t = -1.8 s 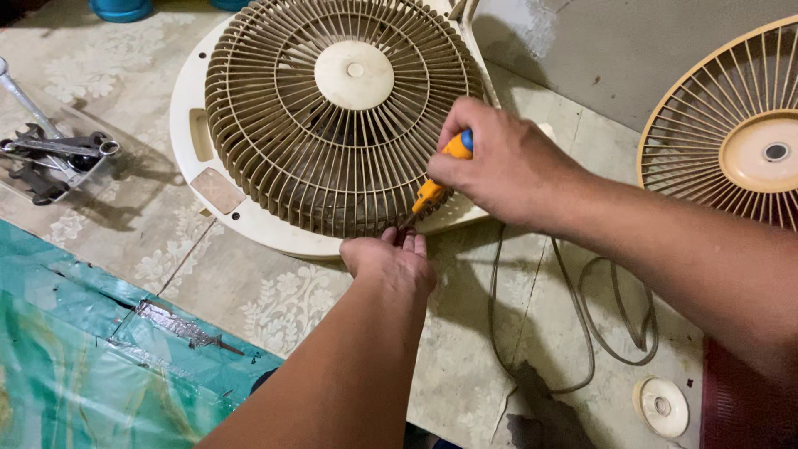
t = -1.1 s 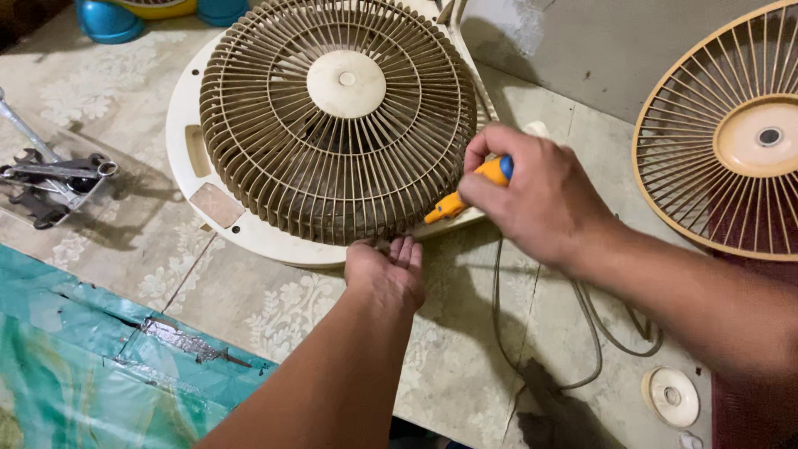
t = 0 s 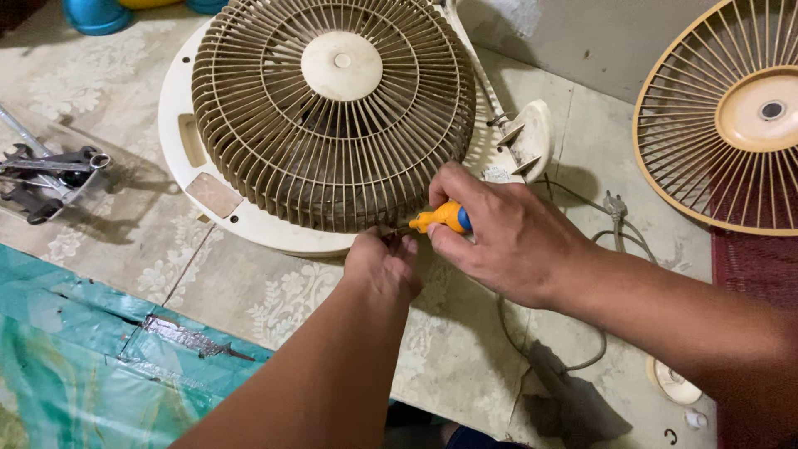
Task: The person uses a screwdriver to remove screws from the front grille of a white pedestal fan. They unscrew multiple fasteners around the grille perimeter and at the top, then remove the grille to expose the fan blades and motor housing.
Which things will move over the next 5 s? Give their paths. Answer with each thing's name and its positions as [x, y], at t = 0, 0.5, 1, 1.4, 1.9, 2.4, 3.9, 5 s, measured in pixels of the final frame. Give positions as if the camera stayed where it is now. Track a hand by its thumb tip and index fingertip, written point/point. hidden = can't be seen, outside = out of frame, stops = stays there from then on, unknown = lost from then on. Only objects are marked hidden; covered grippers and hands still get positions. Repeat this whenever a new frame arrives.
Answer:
orange screwdriver with blue cap: [439, 220] [456, 219] [461, 220] [517, 206] [563, 136] outside hidden outside
small dark screw: [394, 233] [401, 232] [400, 235] [400, 229] [400, 81] hidden hidden outside
left hand: [375, 228]/[391, 223] [386, 232]/[392, 231] [387, 234]/[393, 234] [383, 231]/[389, 227] [384, 93]/[388, 91] outside unknown
right hand: [436, 231]/[444, 198] [448, 228]/[463, 199] [457, 228]/[474, 203] [524, 193]/[535, 191] [511, 148]/[538, 146] unknown

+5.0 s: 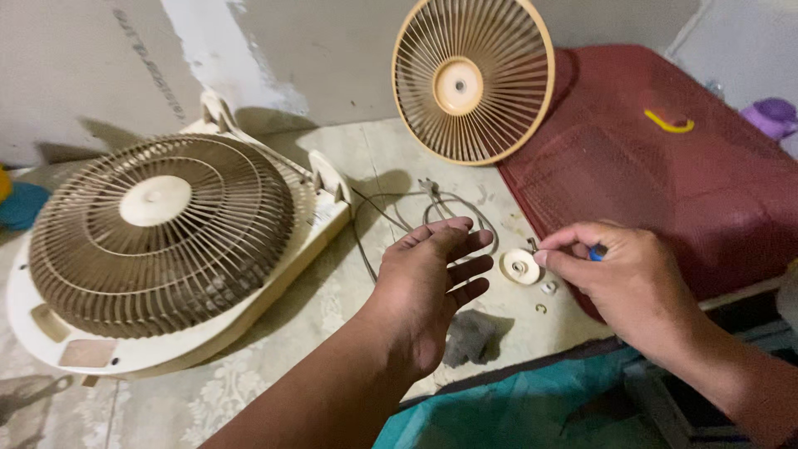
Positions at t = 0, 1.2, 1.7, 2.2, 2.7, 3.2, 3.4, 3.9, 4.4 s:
orange screwdriver with blue cap: [596, 253] [545, 297] [566, 288] [551, 260] [335, 185] [273, 205] [297, 172] [318, 129] [319, 138]
small dark screw: [532, 244] [520, 303] [519, 294] [519, 294] hidden hidden hidden hidden hidden
left hand: [455, 226]/[468, 226] [451, 264]/[460, 263] [454, 247]/[463, 248] [395, 208]/[413, 206] [237, 202]/[263, 208] [181, 225]/[211, 231] [202, 217]/[224, 219] [235, 205]/[242, 209] [252, 242]/[239, 176]
right hand: [545, 256]/[542, 252] [529, 309]/[529, 308] [543, 302]/[548, 296] [521, 231]/[527, 219] [326, 165]/[356, 152] [254, 189]/[282, 180] [281, 163]/[307, 156] [315, 135]/[325, 119] [318, 141]/[326, 128]

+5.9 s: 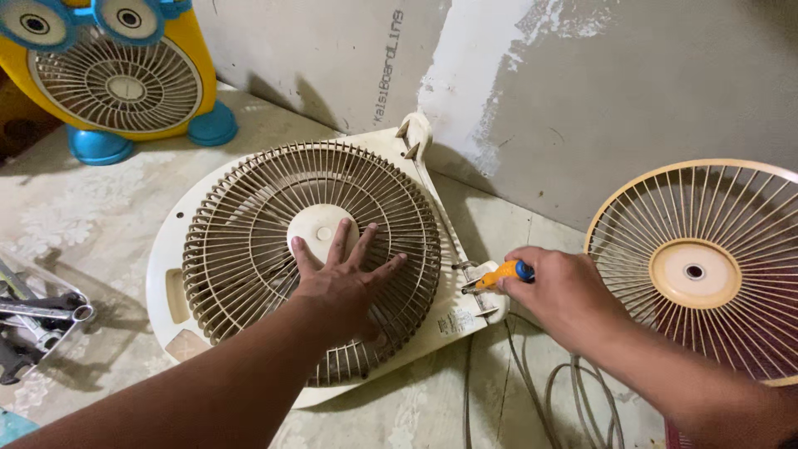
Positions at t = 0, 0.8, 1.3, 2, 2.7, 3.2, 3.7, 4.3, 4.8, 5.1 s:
orange screwdriver with blue cap: [499, 274] [491, 273] [496, 282] [483, 268] [497, 269] [503, 264] stops
right hand: [494, 279]/[506, 264] [489, 263]/[518, 263] [500, 278]/[523, 274] [475, 263]/[493, 250] [503, 263]/[524, 257] [492, 263]/[500, 242] [498, 263]/[521, 258] [494, 268]/[506, 248] [505, 262]/[522, 258] [503, 261]/[520, 252]

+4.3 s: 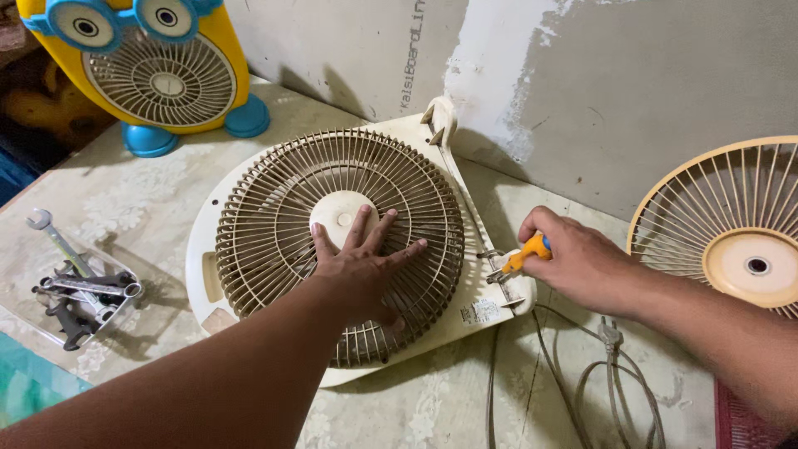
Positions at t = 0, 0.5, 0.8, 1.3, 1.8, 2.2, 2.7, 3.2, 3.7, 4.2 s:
right hand: [511, 255]/[526, 235] [524, 249]/[543, 246] [521, 249]/[541, 240] [512, 237]/[531, 230] [514, 241]/[538, 222] [514, 238]/[540, 234] [522, 235]/[543, 240] [511, 246]/[534, 236] [518, 236]/[538, 230] [522, 237]/[546, 238]

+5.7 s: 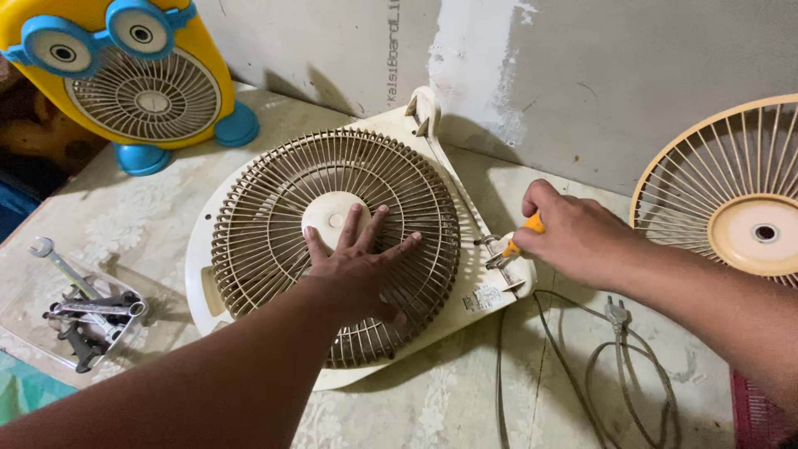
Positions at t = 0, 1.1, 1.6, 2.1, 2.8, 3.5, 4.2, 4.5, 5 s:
orange screwdriver with blue cap: [521, 238] [526, 237] [523, 233] [516, 234] [521, 261] [518, 264] [512, 266] [511, 262] [506, 254]
left hand: [401, 335]/[420, 238] [407, 334]/[422, 237] [406, 333]/[421, 236] [394, 337]/[419, 242] [402, 340]/[440, 261] [456, 351]/[452, 350] [468, 306]/[478, 303] [469, 290]/[471, 301] [473, 290]/[476, 297]
right hand: [510, 231]/[530, 213] [524, 234]/[545, 227] [509, 232]/[522, 210] [507, 235]/[524, 214] [509, 259]/[527, 247] [509, 265]/[529, 255] [510, 262]/[526, 252] [496, 248]/[523, 249] [492, 237]/[518, 232]

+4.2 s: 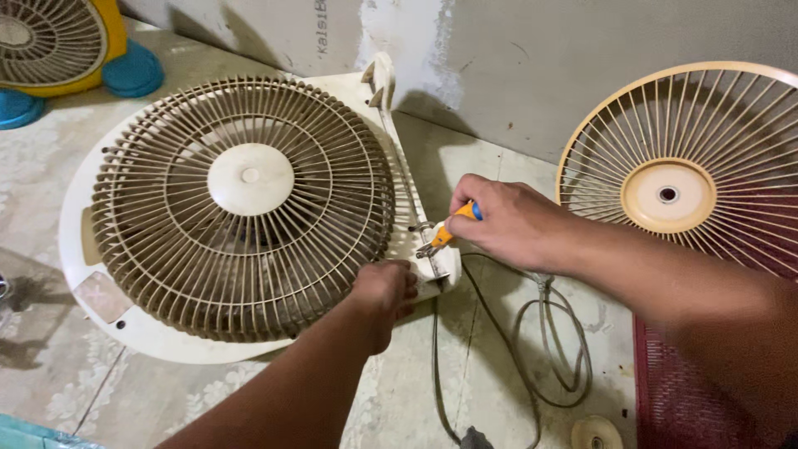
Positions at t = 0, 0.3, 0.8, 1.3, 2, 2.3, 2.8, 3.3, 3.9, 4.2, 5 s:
orange screwdriver with blue cap: [450, 229] [449, 225] [444, 216] [443, 216] [449, 221] [450, 227] [449, 216] [442, 219] [444, 221] [443, 214] [442, 210]
left hand: [407, 275]/[418, 272] [409, 258]/[411, 269] [413, 259]/[416, 265] [412, 257]/[417, 263] [416, 255]/[422, 266] [411, 255]/[417, 268] [410, 250]/[414, 263] [408, 246]/[413, 261] [406, 243]/[412, 262] [406, 241]/[412, 262] [403, 236]/[410, 261]
right hand: [448, 225]/[465, 215] [434, 210]/[461, 212] [430, 198]/[457, 195] [427, 219]/[440, 195] [425, 213]/[446, 197] [443, 225]/[471, 220] [438, 206]/[460, 206] [430, 214]/[448, 200] [441, 213]/[466, 210] [440, 208]/[470, 203] [429, 203]/[452, 196]

